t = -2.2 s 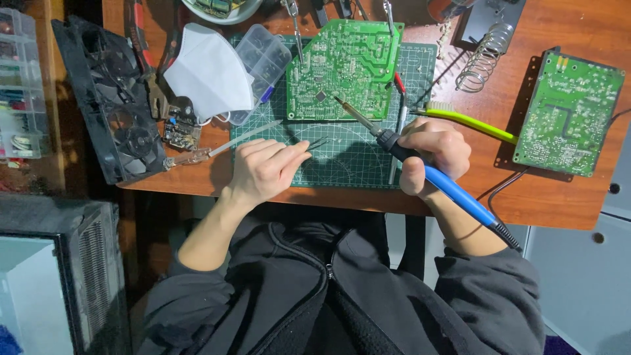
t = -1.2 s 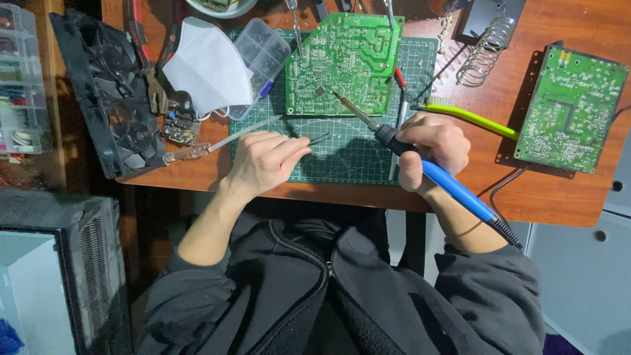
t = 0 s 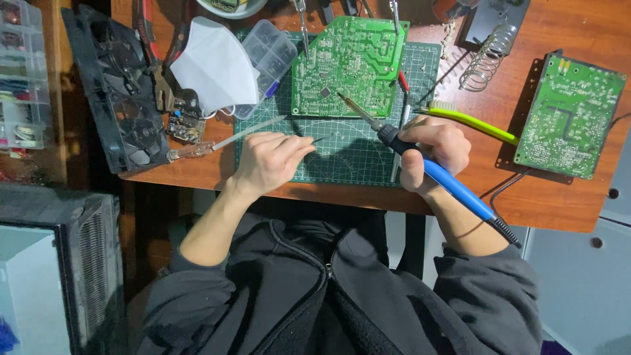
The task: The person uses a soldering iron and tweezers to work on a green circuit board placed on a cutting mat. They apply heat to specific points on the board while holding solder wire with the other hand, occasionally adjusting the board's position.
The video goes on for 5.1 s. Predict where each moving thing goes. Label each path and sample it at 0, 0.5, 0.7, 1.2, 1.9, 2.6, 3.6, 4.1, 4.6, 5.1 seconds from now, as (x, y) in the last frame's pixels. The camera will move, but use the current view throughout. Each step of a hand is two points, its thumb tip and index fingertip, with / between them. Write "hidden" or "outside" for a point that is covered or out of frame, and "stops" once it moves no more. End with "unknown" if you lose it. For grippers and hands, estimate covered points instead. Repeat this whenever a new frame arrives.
blue soldering iron: (427, 167) (426, 157) (418, 149) (399, 139) (393, 147) (385, 144) stops
black tweezers: (310, 143) (274, 104) (274, 90) (279, 84) stops
left hand: (309, 146)/(310, 146) (274, 105)/(274, 105) (273, 96)/(274, 94) (279, 91)/(281, 88) stops
right hand: (408, 153)/(401, 138) (418, 146)/(409, 127) (404, 135)/(397, 120) (387, 123)/(379, 111) (374, 130)/(367, 121) (365, 128)/(359, 119) (363, 126)/(358, 116) stops

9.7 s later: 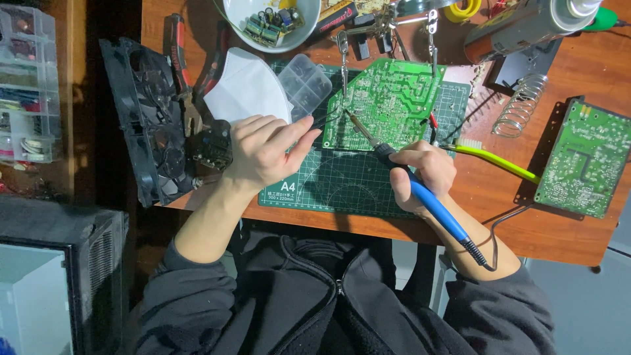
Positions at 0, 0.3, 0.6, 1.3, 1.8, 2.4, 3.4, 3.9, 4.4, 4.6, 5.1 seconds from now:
blue soldering iron: (416, 187) (419, 188) (418, 188) (414, 187) (415, 186) (419, 186) (421, 188) (419, 187) (423, 192) (433, 194) (451, 197)
right hand: (396, 172)/(390, 159) (397, 171)/(392, 160) (397, 171)/(392, 160) (393, 171)/(388, 159) (395, 171)/(390, 158) (397, 171)/(394, 159) (399, 168)/(394, 158) (395, 167)/(391, 156) (400, 174)/(395, 164) (410, 167)/(403, 160) (424, 169)/(419, 161)

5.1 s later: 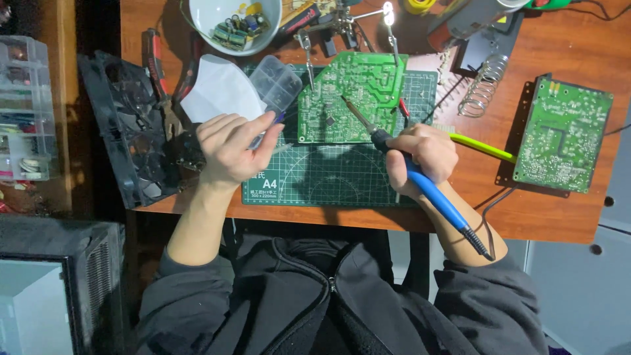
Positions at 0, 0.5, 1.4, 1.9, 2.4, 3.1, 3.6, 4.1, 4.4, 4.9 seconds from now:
blue soldering iron: (416, 176) (417, 181) (458, 207) (453, 204) (455, 202) (457, 207) (455, 205) (453, 204) (450, 202) (455, 197)
black tweezers: (275, 119) (314, 161) (344, 169) (349, 167) stops
left hand: (276, 121)/(273, 115) (316, 167)/(317, 162) (345, 176)/(339, 175) (350, 175)/(345, 170) (349, 174)/(345, 170) (346, 174)/(341, 169) (347, 173)/(341, 172) (346, 172)/(347, 164) (345, 173)/(346, 169) (349, 172)/(336, 179)
right hand: (386, 150)/(384, 145) (395, 167)/(392, 148) (470, 240)/(418, 178) (453, 231)/(408, 170) (455, 226)/(411, 166) (448, 229)/(409, 170) (447, 227)/(408, 169) (446, 224)/(406, 168) (449, 224)/(408, 168) (466, 221)/(420, 163)

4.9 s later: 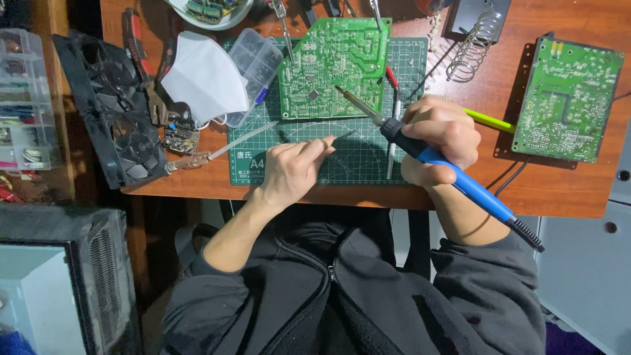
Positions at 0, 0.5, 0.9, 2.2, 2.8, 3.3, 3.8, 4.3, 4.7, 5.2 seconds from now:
left hand: (335, 148)/(323, 156) (325, 144)/(325, 139) (326, 143)/(328, 133) (322, 139)/(328, 136) (321, 139)/(332, 136) (314, 136)/(340, 129) (326, 150)/(337, 145) (326, 145)/(325, 148) (328, 141)/(323, 146) (330, 145)/(323, 152)
right hand: (448, 189)/(403, 133) (448, 188)/(403, 131) (446, 186)/(402, 130) (431, 188)/(394, 131) (423, 186)/(392, 130) (423, 186)/(391, 132) (429, 184)/(395, 129) (428, 184)/(394, 131) stops

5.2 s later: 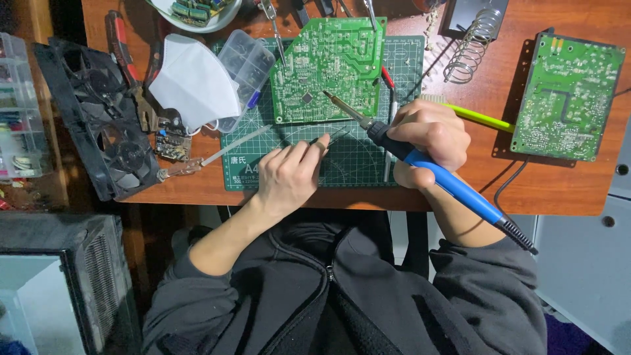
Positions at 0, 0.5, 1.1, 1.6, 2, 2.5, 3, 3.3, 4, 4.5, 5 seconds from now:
blue soldering iron: (429, 169) (428, 169) (427, 169) (427, 169) (427, 169) (428, 169) (434, 164) (438, 154) (429, 162) (420, 180) (421, 180)
black tweezers: (328, 142) (329, 143) (330, 142) (330, 141) (330, 141) (330, 142) (309, 143) (283, 126) (301, 146) (310, 142) (333, 158)
left hand: (325, 151)/(319, 157) (327, 153)/(324, 158) (324, 153)/(321, 160) (324, 149)/(320, 156) (324, 150)/(320, 152) (320, 149)/(322, 149) (299, 147)/(302, 151) (280, 131)/(286, 127) (299, 150)/(302, 142) (308, 151)/(303, 150) (326, 169)/(325, 165)
right hand: (421, 192)/(388, 136) (420, 193)/(385, 136) (418, 192)/(384, 137) (417, 191)/(385, 137) (418, 190)/(385, 136) (419, 188)/(386, 135) (445, 189)/(405, 130) (453, 177)/(412, 122) (436, 185)/(396, 134) (428, 215)/(388, 155) (428, 216)/(388, 153)

